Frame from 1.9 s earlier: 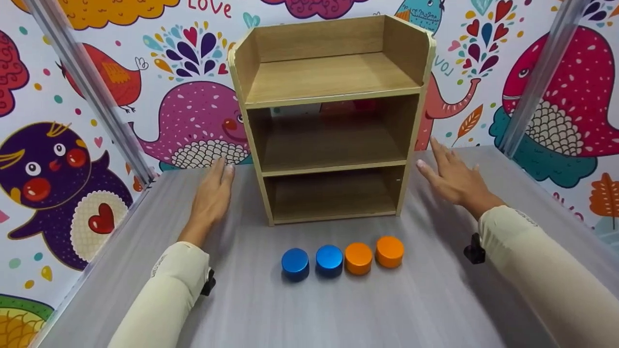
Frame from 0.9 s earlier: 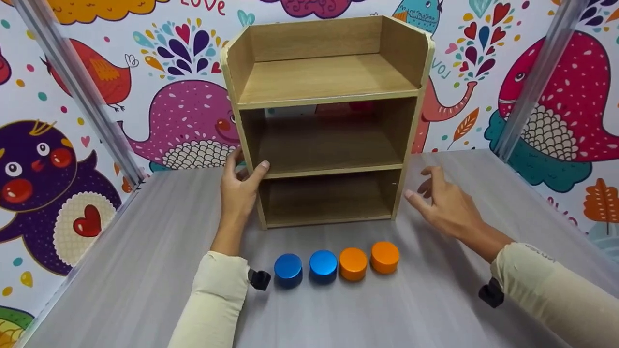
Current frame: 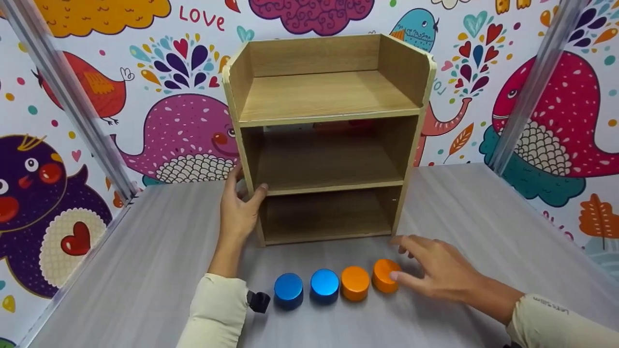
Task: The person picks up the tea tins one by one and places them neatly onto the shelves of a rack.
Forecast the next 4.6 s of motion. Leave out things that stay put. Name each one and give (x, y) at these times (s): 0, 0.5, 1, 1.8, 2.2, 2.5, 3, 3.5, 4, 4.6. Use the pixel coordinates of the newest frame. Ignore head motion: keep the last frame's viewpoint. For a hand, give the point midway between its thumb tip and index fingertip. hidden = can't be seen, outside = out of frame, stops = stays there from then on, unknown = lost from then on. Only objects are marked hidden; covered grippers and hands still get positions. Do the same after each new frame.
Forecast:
orange tea tin: (386, 276) (386, 275) (387, 276) (388, 268) (389, 262) (391, 260) (392, 254) (390, 244) (391, 231) (395, 208)
right hand: (388, 264) (382, 279) (379, 283) (381, 276) (382, 267) (381, 266) (384, 259) (382, 250) (382, 235) (388, 210)

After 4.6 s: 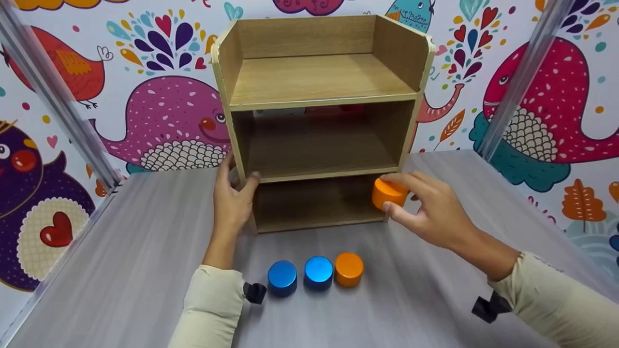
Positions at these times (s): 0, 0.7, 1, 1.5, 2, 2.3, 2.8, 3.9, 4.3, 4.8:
orange tea tin: (390, 194) (395, 170) (399, 155) (402, 135) (404, 117) (407, 101) (408, 88) (402, 76) (398, 76) (393, 80)
right hand: (383, 197) (388, 171) (391, 155) (394, 132) (396, 113) (400, 99) (402, 85) (395, 73) (389, 75) (385, 79)

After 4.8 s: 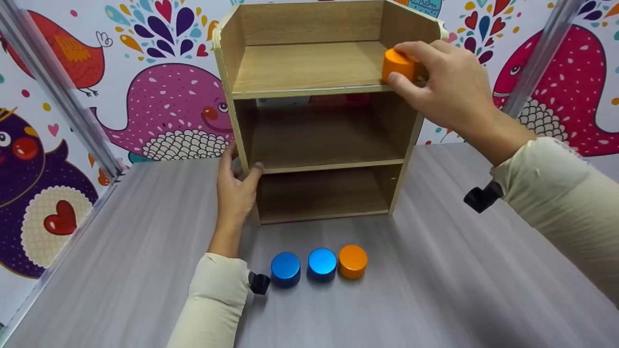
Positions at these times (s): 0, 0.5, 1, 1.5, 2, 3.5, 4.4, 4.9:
right hand: (393, 66) (391, 66) (402, 61) (407, 95) (376, 154) (349, 245) (342, 261) (342, 268)

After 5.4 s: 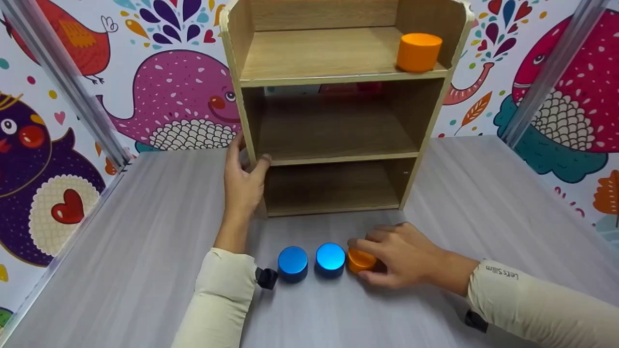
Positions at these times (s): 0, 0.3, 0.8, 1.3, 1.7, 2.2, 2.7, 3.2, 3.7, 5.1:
orange tea tin: (362, 258) (362, 259) (363, 255) (362, 239) (361, 220) (367, 182) (373, 152) (380, 120) (379, 104) (371, 58)
right hand: (356, 266) (356, 267) (356, 262) (354, 243) (352, 223) (355, 183) (361, 153) (367, 119) (366, 101) (360, 54)

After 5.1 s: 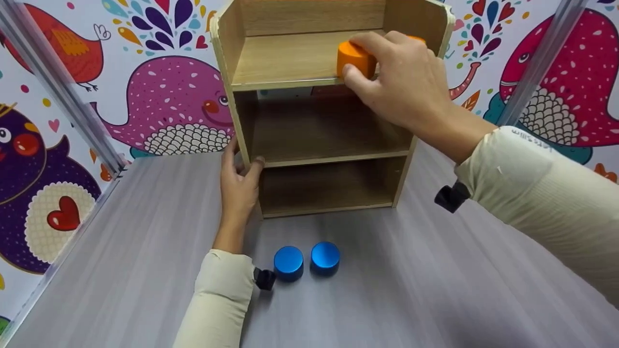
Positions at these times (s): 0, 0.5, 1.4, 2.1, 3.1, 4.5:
right hand: (347, 57) (348, 55) (351, 53) (375, 59) (347, 188) (321, 260)

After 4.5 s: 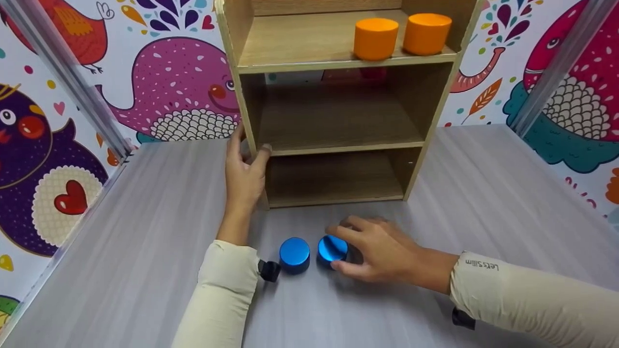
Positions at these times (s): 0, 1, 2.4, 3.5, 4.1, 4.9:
blue tea tin: (333, 251) (333, 251) (333, 250) (336, 225) (341, 193) (336, 159)
right hand: (328, 253) (327, 257) (327, 258) (330, 230) (334, 198) (329, 161)

